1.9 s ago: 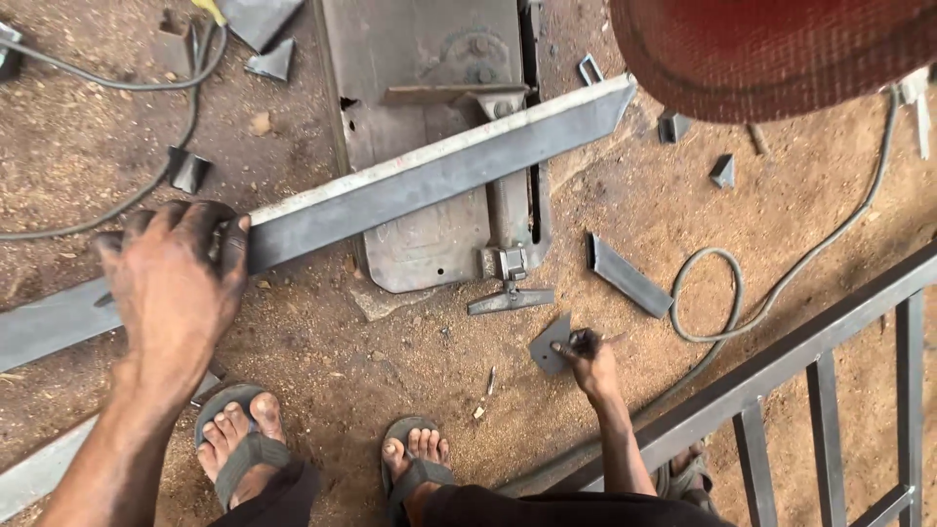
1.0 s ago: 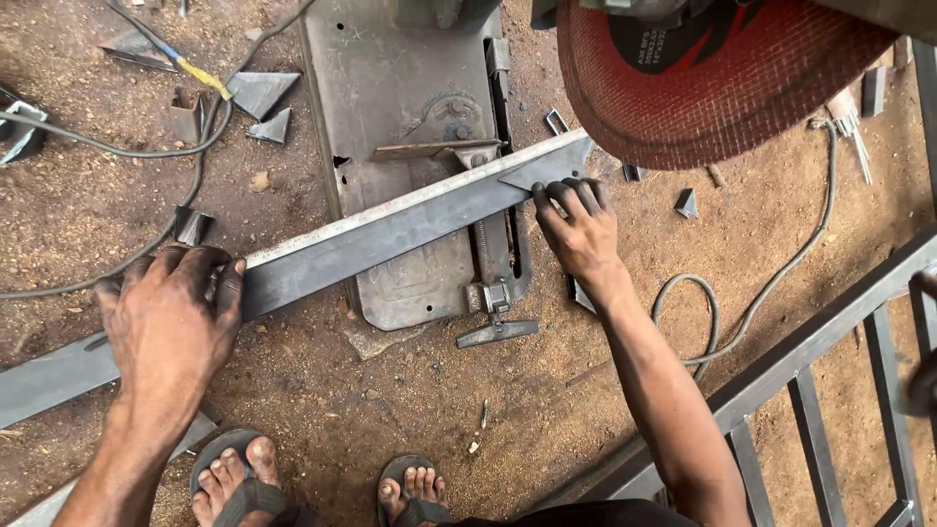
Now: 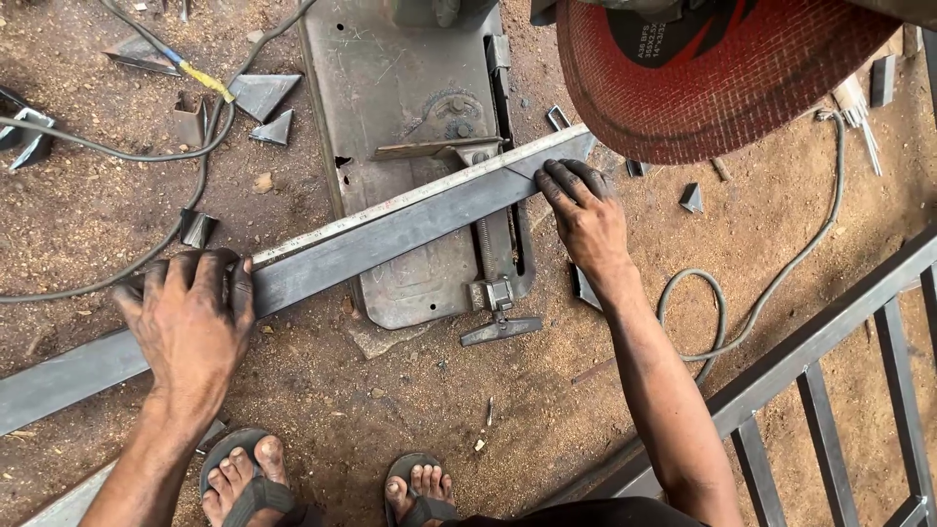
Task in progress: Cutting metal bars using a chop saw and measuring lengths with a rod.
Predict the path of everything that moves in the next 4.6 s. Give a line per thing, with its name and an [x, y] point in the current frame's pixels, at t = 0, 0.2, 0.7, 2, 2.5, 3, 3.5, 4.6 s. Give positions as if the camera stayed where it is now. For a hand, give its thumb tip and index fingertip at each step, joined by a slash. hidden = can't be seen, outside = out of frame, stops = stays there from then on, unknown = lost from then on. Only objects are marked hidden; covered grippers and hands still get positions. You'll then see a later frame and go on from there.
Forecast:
tape measure with black case: [223, 281] [222, 279] [220, 276] [214, 267] stops

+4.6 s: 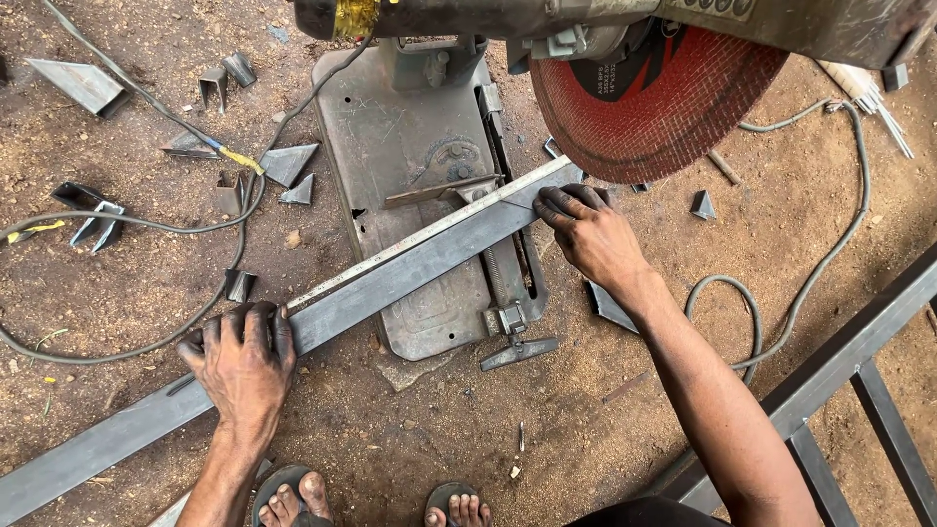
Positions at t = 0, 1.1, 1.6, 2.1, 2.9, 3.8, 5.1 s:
long grey metal bar with mitred end: [302, 329] [302, 329] [302, 329] [302, 329] [302, 329] [257, 330] [273, 307]
small triangular metal template plate: [539, 192] [514, 263] [477, 252] [469, 248] [475, 254] [355, 288] hidden
tape measure with black case: [263, 325] [258, 324] [265, 332] [264, 334] [267, 335] [30, 483] [116, 427]
left hand: [290, 327]/[268, 313] [281, 327]/[261, 317] [287, 332]/[262, 316] [283, 326]/[264, 319] [282, 327]/[263, 320] [54, 461]/[42, 468] [132, 405]/[123, 403]
right hand: [554, 233]/[537, 205] [539, 276]/[543, 254] [494, 263]/[507, 241] [485, 254]/[495, 242] [492, 266]/[503, 243] [351, 267]/[342, 268] [350, 307]/[335, 292]

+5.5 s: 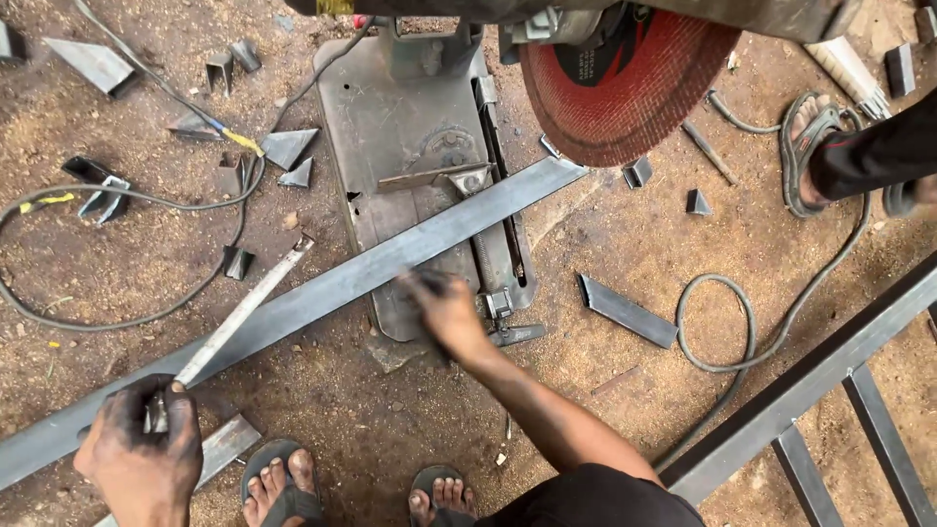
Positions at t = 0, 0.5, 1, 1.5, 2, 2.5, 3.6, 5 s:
small triangular metal template plate: [425, 293] [492, 292] [515, 196] [493, 188] [510, 172] [505, 176] [508, 186] [517, 182]
tape measure with black case: [154, 411] [166, 406] [168, 410] [176, 407] [175, 410] [182, 406] [198, 400] [345, 350]
left hand: [171, 392]/[164, 388] [181, 385]/[174, 381] [184, 388]/[177, 385] [190, 386]/[185, 382] [190, 388]/[184, 386] [195, 386]/[189, 383] [216, 381]/[210, 375] [365, 348]/[347, 332]
right hand: [404, 278]/[404, 300] [500, 300]/[502, 287] [510, 218]/[501, 186] [500, 213]/[490, 175] [513, 211]/[495, 198] [519, 219]/[503, 205] [520, 213]/[495, 198] [534, 216]/[529, 222]

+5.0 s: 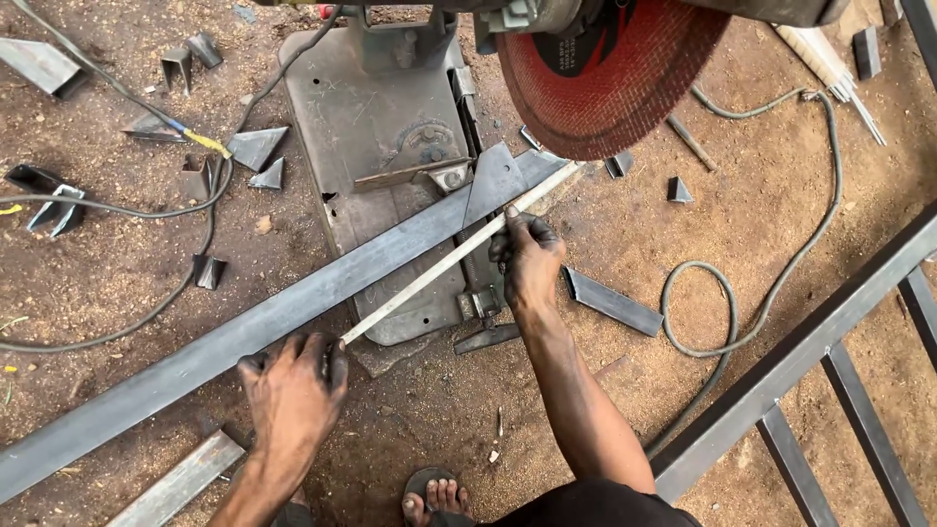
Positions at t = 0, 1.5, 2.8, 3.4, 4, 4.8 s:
small triangular metal template plate: [493, 180] [495, 180] [514, 164] [515, 163] [518, 173] [514, 162]
tape measure with black case: [318, 360] [306, 329] [302, 316] [299, 312] [302, 315] [313, 324]
left hand: [340, 357]/[320, 341] [327, 333]/[307, 312] [330, 329]/[307, 298] [329, 324]/[303, 298] [331, 324]/[308, 299] [336, 324]/[317, 310]
right hand: [512, 215]/[506, 222] [512, 193]/[512, 165] [508, 157]/[528, 126] [514, 167]/[524, 129] [540, 202]/[502, 164] [575, 159]/[573, 134]

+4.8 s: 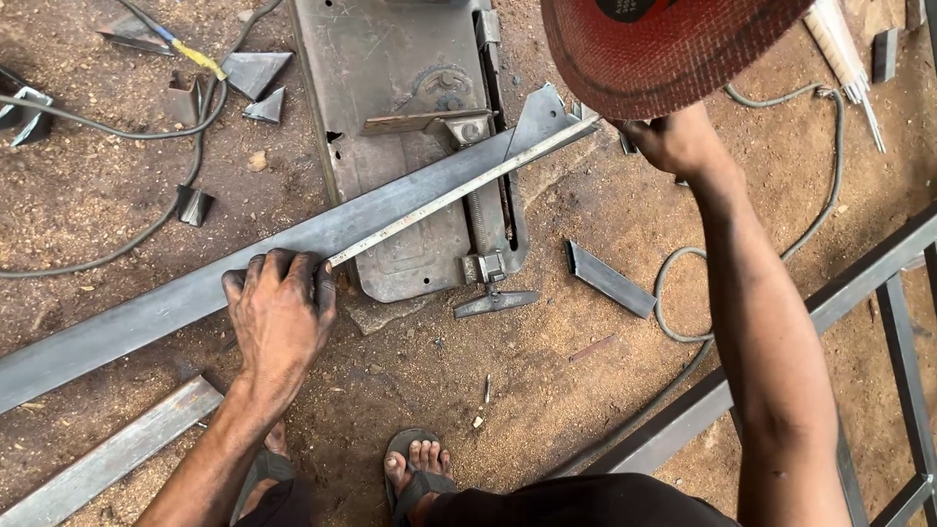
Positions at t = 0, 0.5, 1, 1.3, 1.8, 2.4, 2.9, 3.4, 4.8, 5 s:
small triangular metal template plate: [539, 120] [539, 120] [539, 120] [534, 134] [532, 132] [534, 132] [533, 132] [532, 134] [525, 136] [523, 136]
tape measure with black case: [303, 275] [303, 281] [288, 266] [283, 261] [286, 264] [286, 266] [286, 267] [285, 265] [279, 265] [277, 266]
left hand: [329, 278]/[309, 261] [330, 289]/[310, 270] [312, 266]/[292, 251] [307, 261]/[287, 244] [310, 277]/[288, 250] [313, 276]/[292, 250] [313, 272]/[291, 250] [311, 269]/[290, 251] [303, 267]/[284, 255] [302, 266]/[284, 253]
right hand: [606, 132]/[607, 105] [600, 138]/[602, 130] [573, 123]/[586, 95] [526, 137]/[513, 106] [532, 136]/[521, 119] [532, 134]/[524, 118] [533, 133]/[520, 116] [536, 138]/[523, 117] [525, 137]/[512, 116] [525, 137]/[513, 116]

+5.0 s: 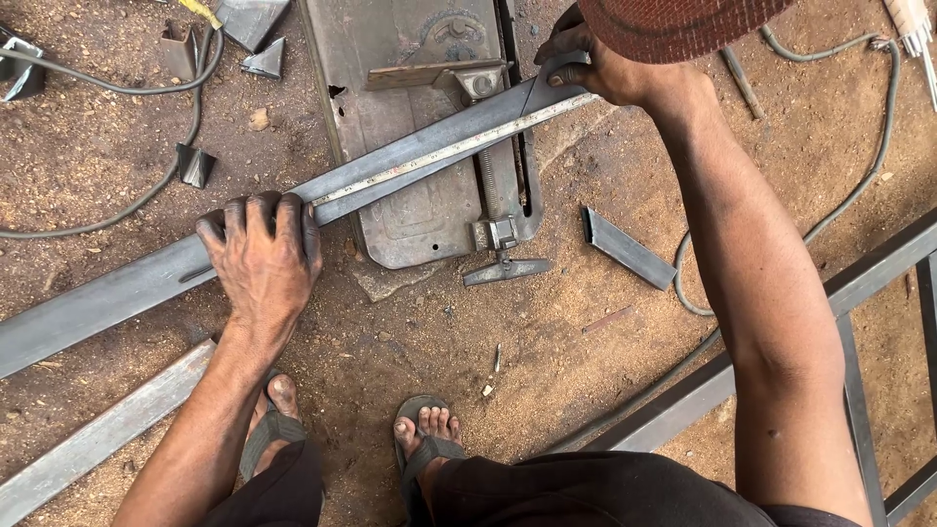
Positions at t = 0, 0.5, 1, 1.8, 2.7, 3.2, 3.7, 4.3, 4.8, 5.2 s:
small triangular metal template plate: [556, 79] [557, 78] [557, 77] [559, 82] [570, 73] [569, 80] [568, 78] [566, 83] [563, 93] [574, 93]
tape measure with black case: [286, 215] [283, 204] [286, 210] [352, 236] [377, 356] stops
left hand: [309, 217]/[291, 202] [308, 217]/[287, 197] [310, 217]/[289, 198] [398, 253]/[378, 212] [528, 75]/[532, 75] [515, 99]/[529, 33] [526, 122]/[540, 48] [528, 122]/[551, 24] [516, 117]/[542, 39] [536, 100]/[559, 56]
right hand: [558, 80]/[547, 54] [561, 81]/[545, 57] [557, 81]/[546, 57] [563, 80]/[553, 54] [568, 72]/[558, 49] [587, 118]/[561, 40] [587, 113]/[562, 41] [588, 107]/[567, 50] [582, 113]/[572, 61] [712, 364]/[685, 288]

